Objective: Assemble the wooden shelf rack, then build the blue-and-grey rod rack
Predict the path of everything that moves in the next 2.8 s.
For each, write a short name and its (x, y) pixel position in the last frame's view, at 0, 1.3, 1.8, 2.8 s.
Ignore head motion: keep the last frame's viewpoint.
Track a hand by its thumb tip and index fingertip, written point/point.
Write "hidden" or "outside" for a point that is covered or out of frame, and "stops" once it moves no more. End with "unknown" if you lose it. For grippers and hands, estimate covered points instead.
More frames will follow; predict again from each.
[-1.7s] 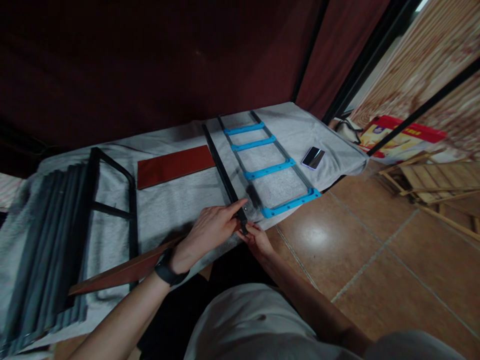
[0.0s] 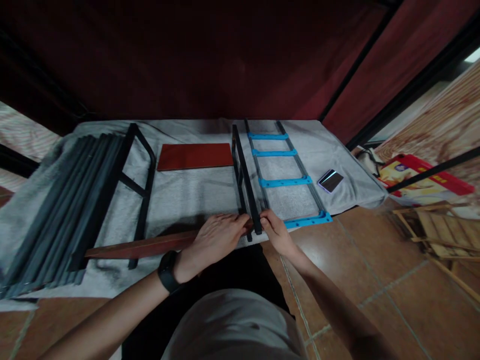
wide red-brown wooden shelf board: (167, 243) (168, 243) (179, 242) (176, 241)
left hand: (244, 229)/(247, 224) (244, 229)/(247, 227) (242, 232)/(247, 226) (115, 152)/(123, 156)
right hand: (261, 220)/(258, 225) (262, 222)/(258, 224) (256, 217)/(263, 229) (193, 147)/(192, 148)

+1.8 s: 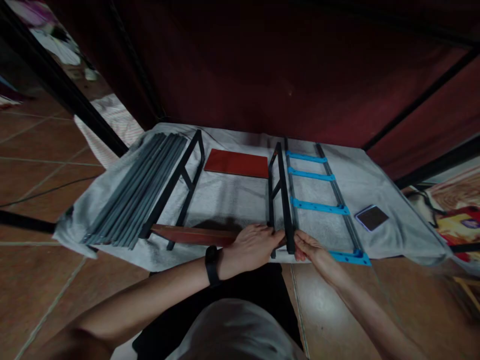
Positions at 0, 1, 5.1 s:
black metal side frame: (281, 192) (272, 187) (272, 187)
black metal side frame: (184, 178) (184, 178) (178, 195)
wide red-brown wooden shelf board: (212, 237) (206, 220) (206, 220)
left hand: (274, 246)/(280, 241) (186, 150)/(188, 154) (193, 178)/(193, 170)
right hand: (293, 235)/(296, 249) (238, 155)/(237, 156) (229, 155)/(232, 157)

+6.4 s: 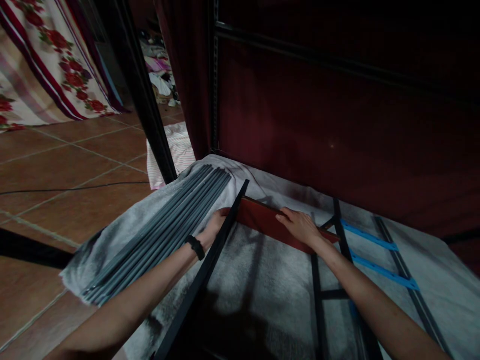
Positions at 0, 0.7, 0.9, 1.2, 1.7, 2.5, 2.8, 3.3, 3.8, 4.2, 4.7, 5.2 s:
left hand: (238, 218)/(237, 216) (218, 213)/(221, 207) (217, 217)/(220, 214) (216, 223)/(215, 225) (222, 204)/(222, 207) (231, 198)/(236, 201) (234, 197)/(238, 199) (237, 195)/(235, 194) unknown

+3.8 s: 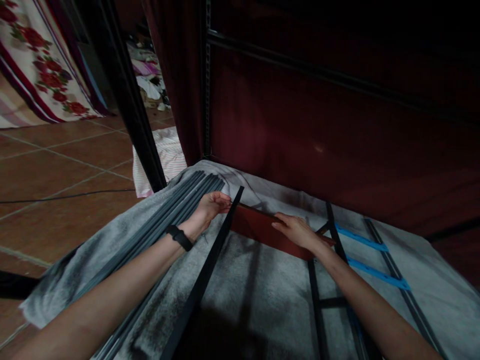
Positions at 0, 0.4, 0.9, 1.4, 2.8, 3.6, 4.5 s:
black metal side frame: (213, 258) (213, 258) (213, 258) (213, 258) (210, 269) (211, 269) (212, 264)

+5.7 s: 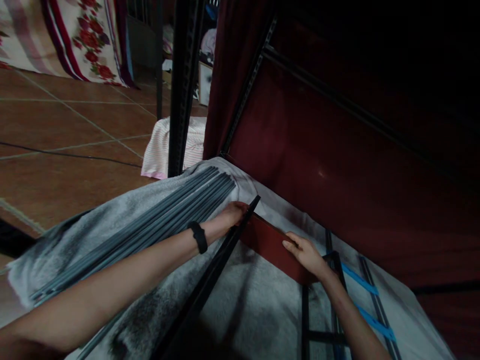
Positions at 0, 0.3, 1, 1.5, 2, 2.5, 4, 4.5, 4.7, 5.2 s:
black metal side frame: (219, 263) (218, 263) (217, 263) (218, 255) (219, 255) (219, 255) (206, 264) stops
left hand: (247, 211)/(252, 212) (249, 210)/(253, 214) (253, 204)/(249, 210) (250, 208)/(249, 206) (251, 206)/(249, 207) (253, 206)/(248, 210) (233, 232)/(233, 234) unknown

